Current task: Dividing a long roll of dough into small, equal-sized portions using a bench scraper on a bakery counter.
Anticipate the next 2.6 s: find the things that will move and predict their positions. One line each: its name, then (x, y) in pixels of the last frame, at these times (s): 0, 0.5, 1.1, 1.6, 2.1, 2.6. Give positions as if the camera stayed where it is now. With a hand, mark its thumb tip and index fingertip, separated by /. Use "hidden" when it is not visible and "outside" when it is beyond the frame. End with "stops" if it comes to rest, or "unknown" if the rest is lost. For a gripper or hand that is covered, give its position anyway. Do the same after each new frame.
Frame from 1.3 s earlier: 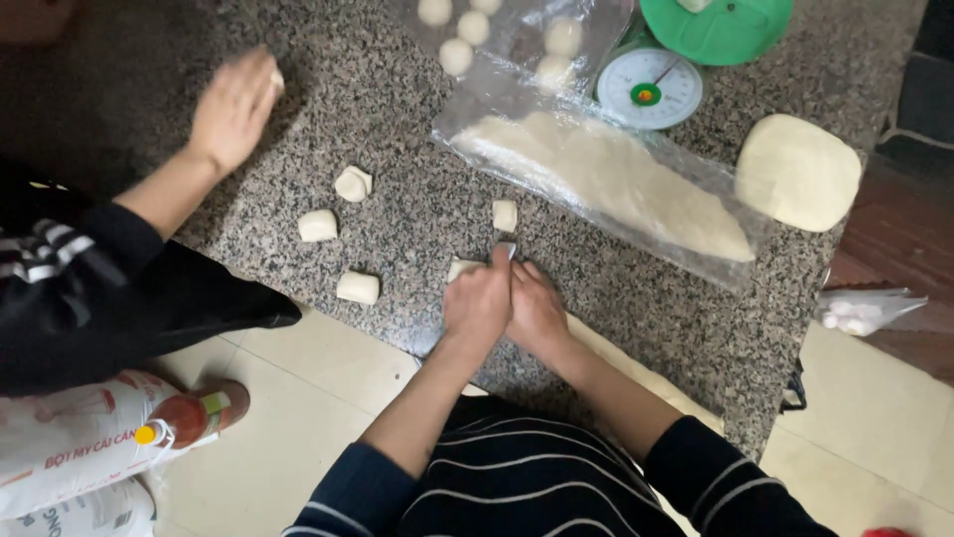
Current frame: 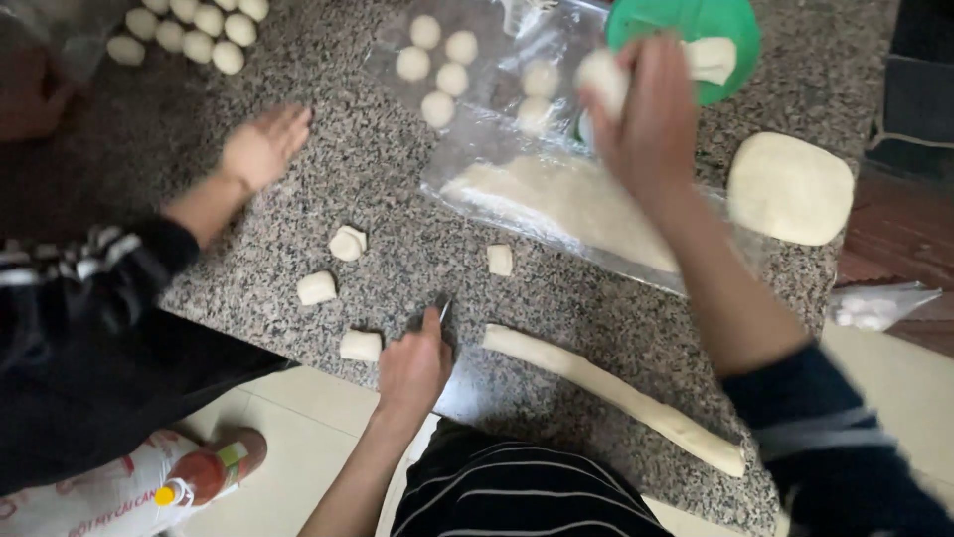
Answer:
small metal dough cutter: (444, 310) (440, 295) (475, 272) (457, 362) (500, 331) (533, 347)
small dough piece: (599, 78) (475, 294) (489, 291) (368, 299) (377, 308) (377, 308)
long dough roll: (619, 392) (619, 392) (619, 392) (619, 392) (628, 408) (639, 407)
left hand: (436, 343)/(431, 318) (443, 328)/(433, 301) (466, 315)/(464, 284) (445, 391)/(448, 359) (491, 371)/(481, 335) (528, 390)/(521, 354)
right hand: (582, 97)/(615, 70) (455, 302)/(470, 275) (476, 304)/(480, 282) (360, 320)/(350, 289) (522, 368)/(521, 329) (533, 364)/(531, 350)

